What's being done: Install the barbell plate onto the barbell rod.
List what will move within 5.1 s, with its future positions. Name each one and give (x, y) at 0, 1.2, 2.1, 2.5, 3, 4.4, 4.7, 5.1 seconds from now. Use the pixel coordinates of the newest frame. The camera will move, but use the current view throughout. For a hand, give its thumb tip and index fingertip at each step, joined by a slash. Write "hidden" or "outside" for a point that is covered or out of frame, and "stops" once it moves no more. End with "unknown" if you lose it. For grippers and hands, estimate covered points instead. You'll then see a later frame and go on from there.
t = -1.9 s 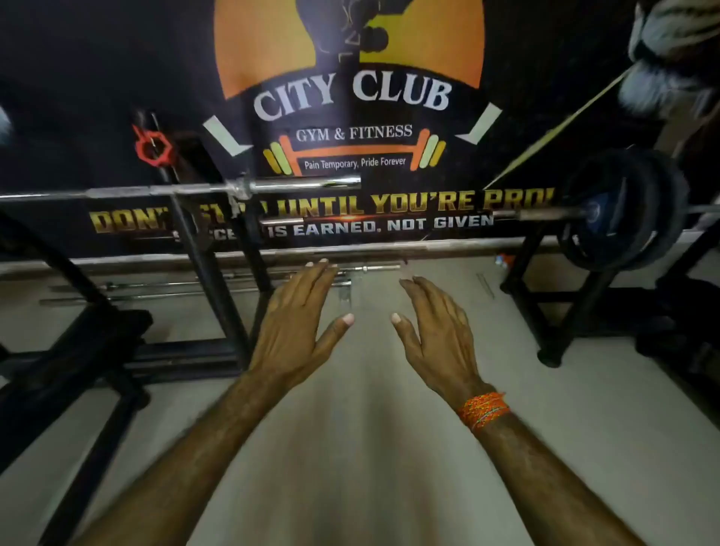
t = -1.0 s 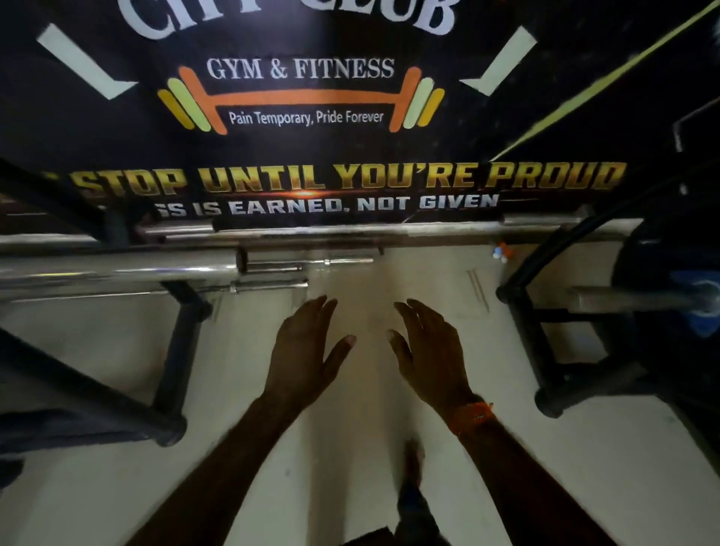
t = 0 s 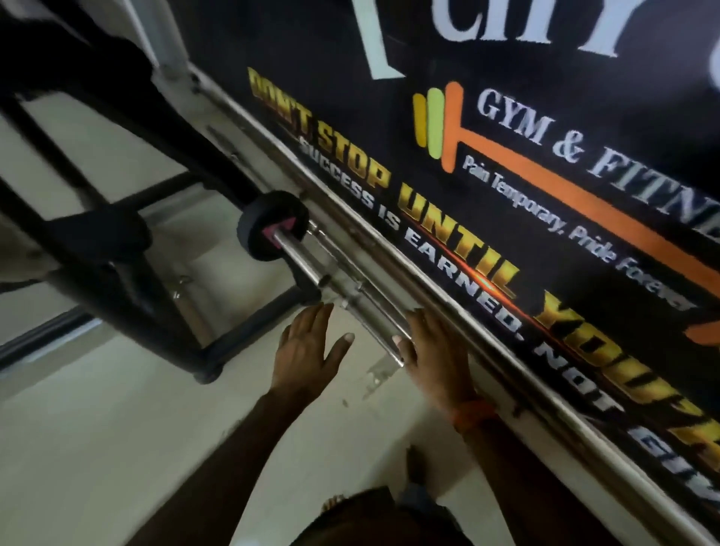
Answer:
black weight plate with pink triangle: (276, 227) (277, 230) (312, 269) (340, 314) (289, 412) outside outside outside
left hand: (350, 335)/(329, 304) (263, 235)/(247, 235) (293, 279)/(286, 274) (319, 328)/(308, 329) (239, 463)/(218, 470) outside outside outside
right hand: (397, 339)/(405, 316) (296, 217)/(302, 203) (334, 253)/(331, 242) (364, 297)/(362, 283) (326, 387)/(320, 346) outside outside outside

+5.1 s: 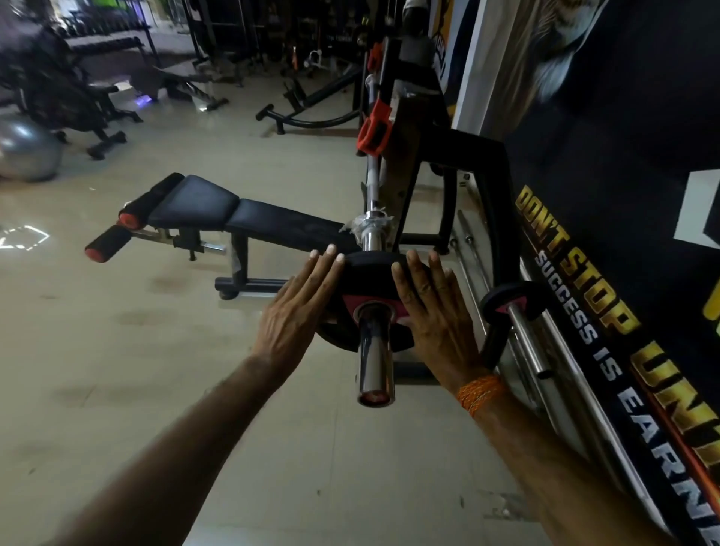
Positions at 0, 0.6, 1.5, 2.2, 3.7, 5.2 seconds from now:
black weight plate with pink triangle: (371, 302) (371, 237) (373, 223) stops
black weight plate with pink triangle: (513, 302) (513, 302) (513, 302) (513, 302) (523, 321) (507, 457)
left hand: (317, 315)/(331, 258) (323, 262)/(341, 201) (403, 275)/(389, 228) (559, 318)/(531, 286) (508, 314)/(509, 311) (461, 444)/(449, 426)
right hand: (417, 308)/(404, 265) (403, 255)/(406, 202) (463, 280)/(476, 245) (603, 319)/(598, 301) (547, 320)/(547, 312) (580, 431)/(557, 410)

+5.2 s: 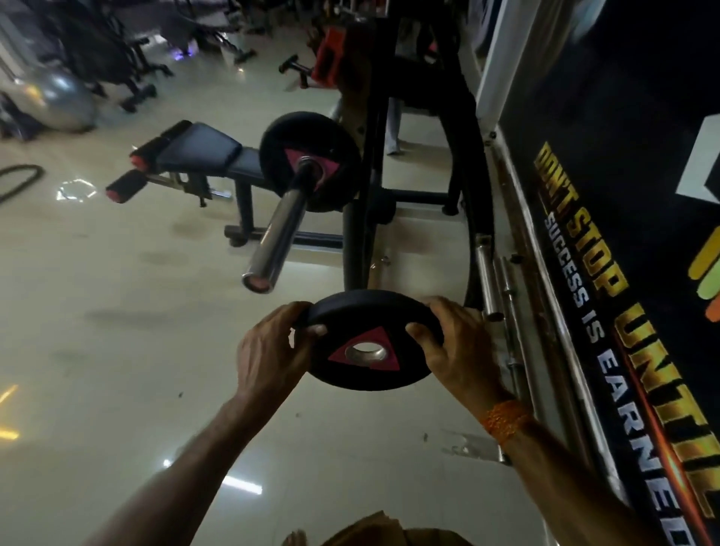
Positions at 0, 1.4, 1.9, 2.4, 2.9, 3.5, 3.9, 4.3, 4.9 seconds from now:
black weight plate with pink triangle: (367, 343) (276, 228) (303, 188) (309, 175) (313, 177) (313, 177) hidden hidden hidden
left hand: (318, 324)/(314, 311) (233, 227)/(228, 167) (252, 209)/(260, 152) (260, 191)/(274, 137) (204, 134)/(186, 88) (16, 158)/outside outside outside outside
right hand: (412, 316)/(414, 307) (322, 239)/(307, 183) (326, 225)/(334, 165) (331, 209)/(339, 153) (224, 107)/(238, 71) (59, 147)/(72, 130) (18, 170)/(36, 166) (3, 159)/(12, 154) outside/(4, 123)

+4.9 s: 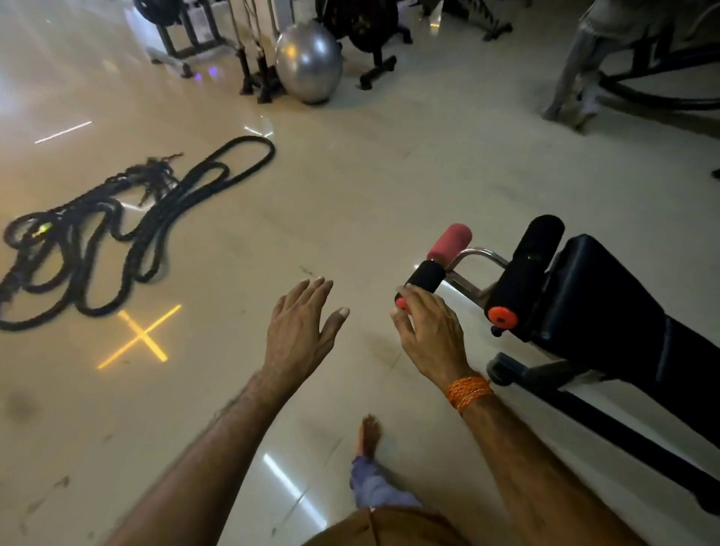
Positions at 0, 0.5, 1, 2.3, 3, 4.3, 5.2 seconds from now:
left hand: (343, 308)/(328, 283) (349, 150)/(337, 136) (414, 76)/(413, 71) (699, 52)/(701, 60) outside outside outside
right hand: (396, 309)/(401, 290) (389, 155)/(396, 152) (443, 91)/(453, 97) (706, 78)/(716, 86) outside outside outside

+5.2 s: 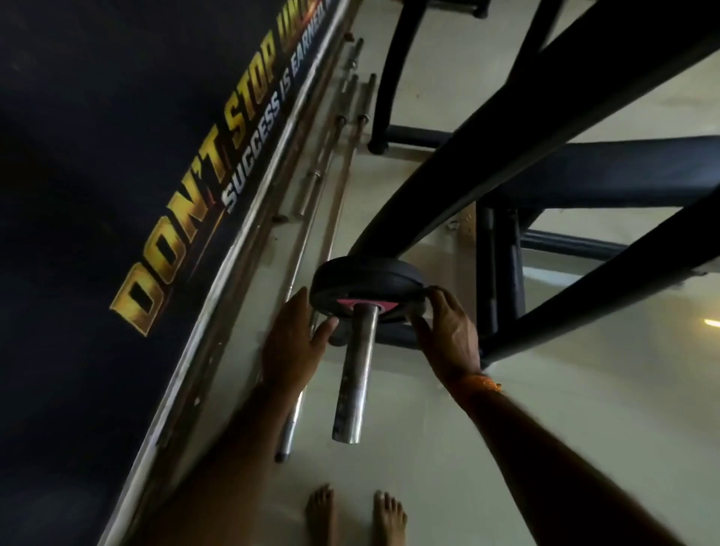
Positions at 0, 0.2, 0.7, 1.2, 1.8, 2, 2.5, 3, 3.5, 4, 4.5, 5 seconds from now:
black weight plate with pink triangle: (367, 296) (367, 295) (363, 316) (352, 389) outside outside hidden hidden outside outside outside outside
left hand: (336, 318)/(311, 286) (341, 307)/(320, 281) (332, 325)/(316, 311) (314, 403)/(303, 382) outside outside unknown
right hand: (408, 316)/(419, 296) (401, 310)/(419, 296) (402, 325)/(409, 305) (395, 410)/(396, 397) outside outside unknown

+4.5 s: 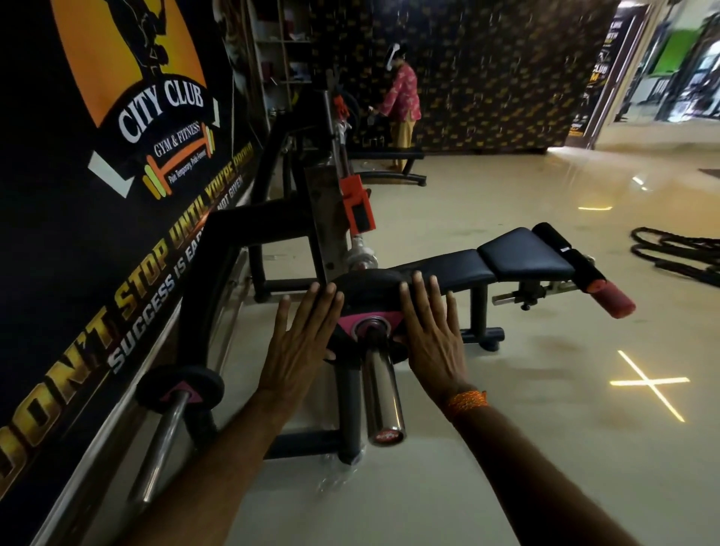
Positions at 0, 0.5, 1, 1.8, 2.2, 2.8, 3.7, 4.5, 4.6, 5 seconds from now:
black weight plate with pink triangle: (371, 317) (366, 275) (364, 269) stops
black weight plate with pink triangle: (180, 391) (180, 391) (180, 391) (180, 391) (180, 391) (180, 391) (160, 430) outside outside outside
left hand: (335, 358)/(331, 293) (320, 301)/(328, 245) (326, 302)/(316, 243) (187, 397)/(170, 362) (89, 413)/(81, 385) (131, 393)/(123, 380) (129, 429)/(128, 422) outside outside outside/(143, 544)
right hand: (395, 333)/(410, 284) (383, 288)/(394, 238) (390, 288)/(398, 239) (232, 382)/(247, 347) (150, 404)/(170, 378) (189, 385)/(204, 363) (179, 420)/(184, 419) outside outside outside/(293, 544)

